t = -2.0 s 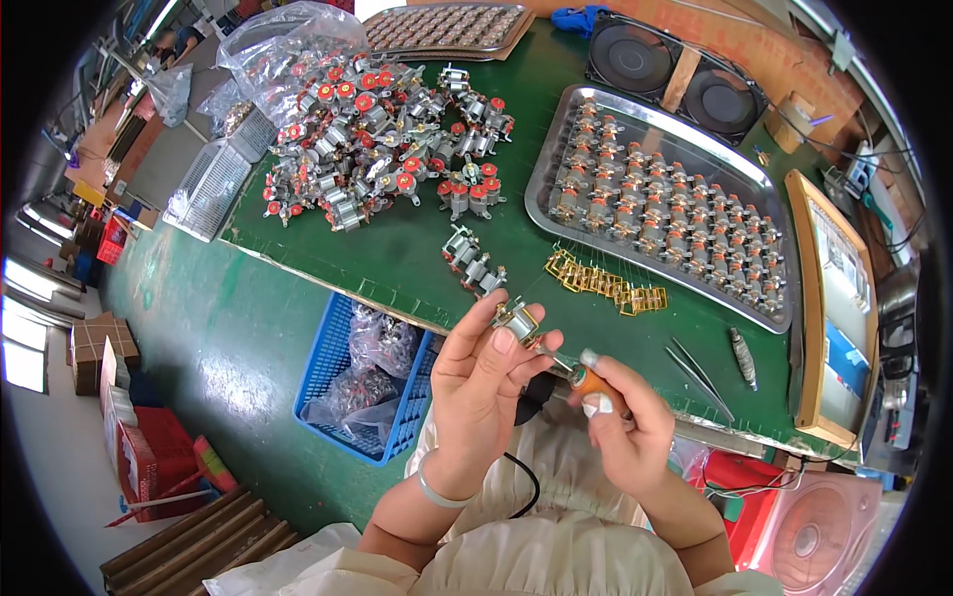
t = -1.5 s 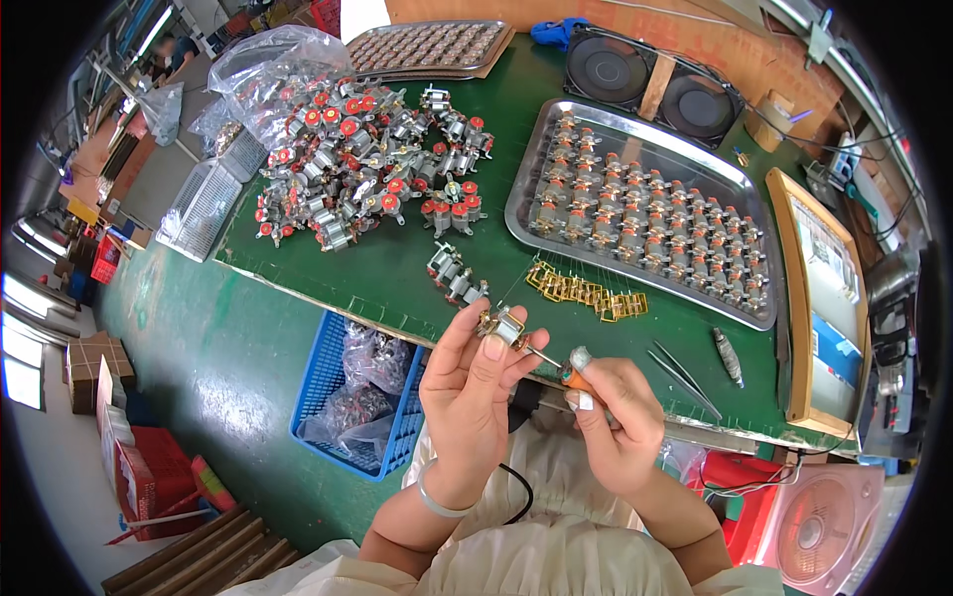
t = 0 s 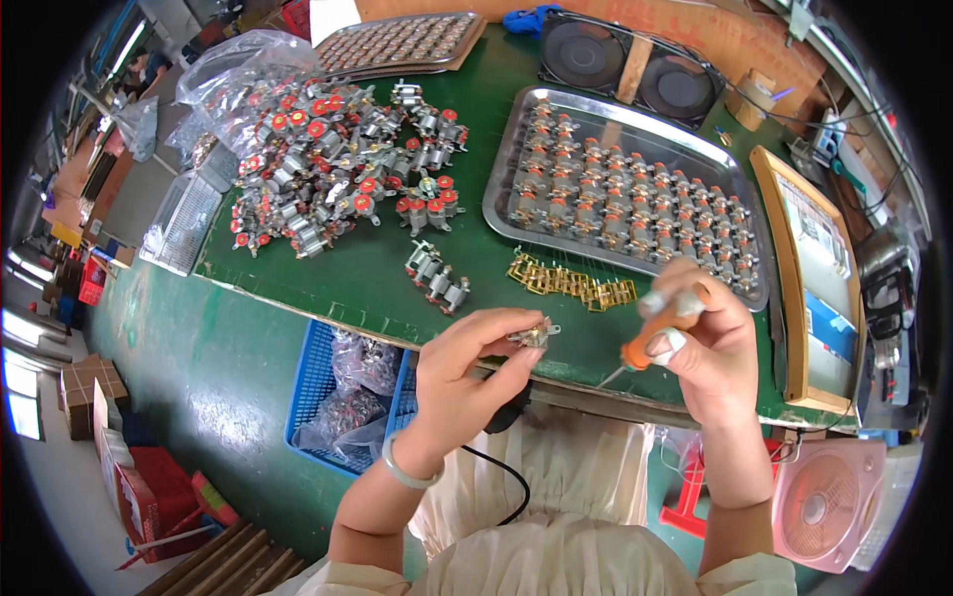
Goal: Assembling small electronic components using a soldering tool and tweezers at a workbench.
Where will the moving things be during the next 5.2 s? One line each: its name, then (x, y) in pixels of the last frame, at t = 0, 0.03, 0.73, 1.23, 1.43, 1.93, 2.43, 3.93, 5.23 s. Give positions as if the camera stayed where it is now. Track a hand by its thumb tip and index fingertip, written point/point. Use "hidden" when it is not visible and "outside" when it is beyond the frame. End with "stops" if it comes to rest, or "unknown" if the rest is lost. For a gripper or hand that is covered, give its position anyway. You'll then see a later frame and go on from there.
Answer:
small silver and brass component: (533, 334) (538, 335) (546, 334) (545, 332) (548, 328) (549, 328) (550, 327) (547, 331) (564, 332)
orange-handled screwdriver: (652, 338) (644, 336) (587, 271) (585, 272) (593, 266) (594, 267) (583, 258) (634, 343) (634, 355)
left hand: (529, 354)/(525, 308) (533, 354)/(532, 311) (538, 350)/(544, 316) stops
right hand: (646, 337)/(656, 295) (637, 337)/(647, 285) (593, 278)/(593, 203) (593, 280)/(582, 215) (595, 270)/(589, 205) (593, 261)/(589, 201) (592, 254)/(582, 189) (584, 342)/(578, 320) (582, 358)/(565, 342)

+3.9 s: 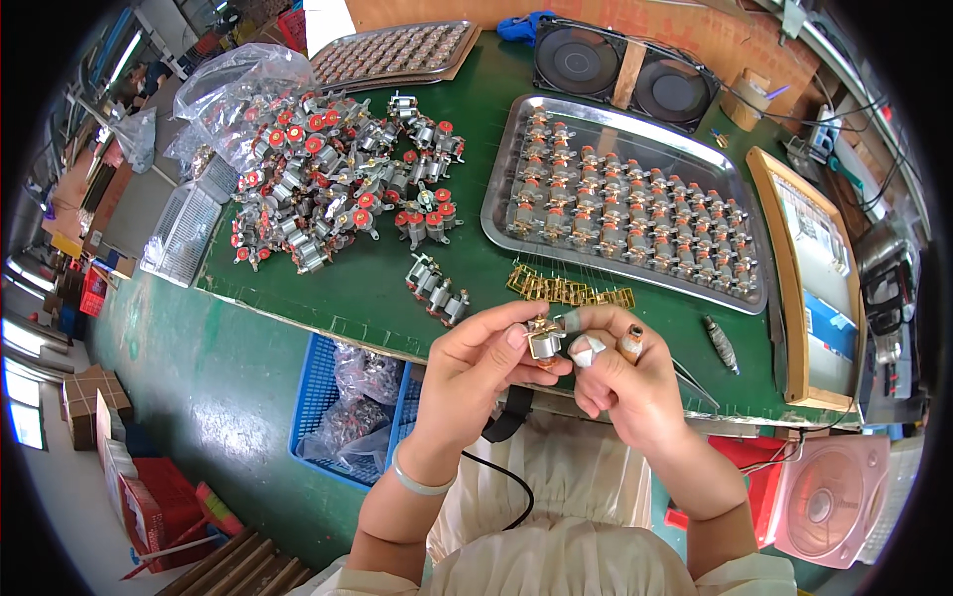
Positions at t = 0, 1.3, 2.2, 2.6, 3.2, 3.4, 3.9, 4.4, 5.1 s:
small silver and brass component: (543, 338) (559, 338) (571, 342) (575, 328) (601, 333) (600, 333) (588, 323) (584, 349) (555, 346)
orange-handled screwdriver: (630, 347) (630, 359) (650, 382) (727, 342) (679, 413) (671, 409) (689, 356) (685, 372) (668, 349)
metal tweezers: (691, 384) (691, 384) (691, 384) (691, 384) (691, 384) hidden hidden hidden (651, 350)
grey tape-wrapped hand tool: (721, 344) (721, 344) (721, 344) (721, 328) (667, 388) (655, 375) (642, 372) (652, 424) (722, 319)
left hand: (515, 330)/(538, 304) (537, 340)/(539, 321) (542, 343)/(544, 322) (548, 328)/(559, 311) (580, 334)/(592, 322) (574, 328)/(587, 315) (561, 328)/(571, 310) (552, 353)/(567, 330) (521, 350)/(532, 340)
right hand: (580, 348)/(574, 326) (579, 364)/(561, 349) (605, 376)/(606, 340) (722, 347)/(733, 319) (662, 393)/(679, 364) (646, 387)/(663, 360) (639, 381)/(634, 346) (657, 388)/(641, 400) (662, 353)/(678, 331)

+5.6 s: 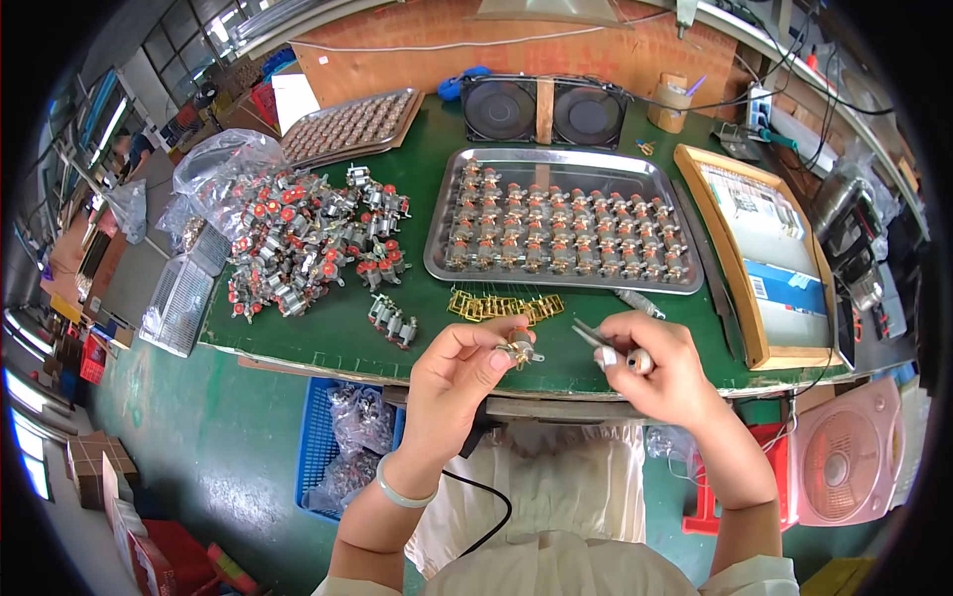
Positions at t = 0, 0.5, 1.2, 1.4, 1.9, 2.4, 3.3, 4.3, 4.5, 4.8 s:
small silver and brass component: (520, 352) (525, 344) (508, 333) (510, 333) (533, 338) (537, 341) (527, 329) (528, 315) stops
orange-handled screwdriver: (639, 361) (599, 390) (618, 367) (617, 374) (614, 361) (598, 359) (652, 312) (638, 326) (632, 331) (637, 346)
metal tweezers: (596, 338) (554, 356) (552, 368) (570, 357) hidden hidden (596, 323) stops
grey tape-wrapped hand tool: (639, 302) (639, 302) (639, 302) (639, 302) (639, 302) (639, 302) (635, 302) (578, 341) (576, 340) (583, 336)
left hand: (505, 352)/(505, 341) (519, 362)/(512, 339) (516, 356)/(491, 339) (519, 354)/(490, 340) (540, 367)/(511, 338) (541, 372)/(514, 342) (531, 355)/(518, 338) (535, 337)/(530, 327) (534, 333)/(529, 321) (536, 335)/(532, 318)
right hand: (609, 362)/(610, 338) (578, 381)/(570, 355) (575, 380)/(568, 374) (584, 383)/(583, 359) (587, 361)/(591, 333) (571, 370)/(572, 341) (648, 315)/(659, 296) (602, 341)/(605, 355) (595, 341)/(599, 361) (589, 354)/(604, 338)

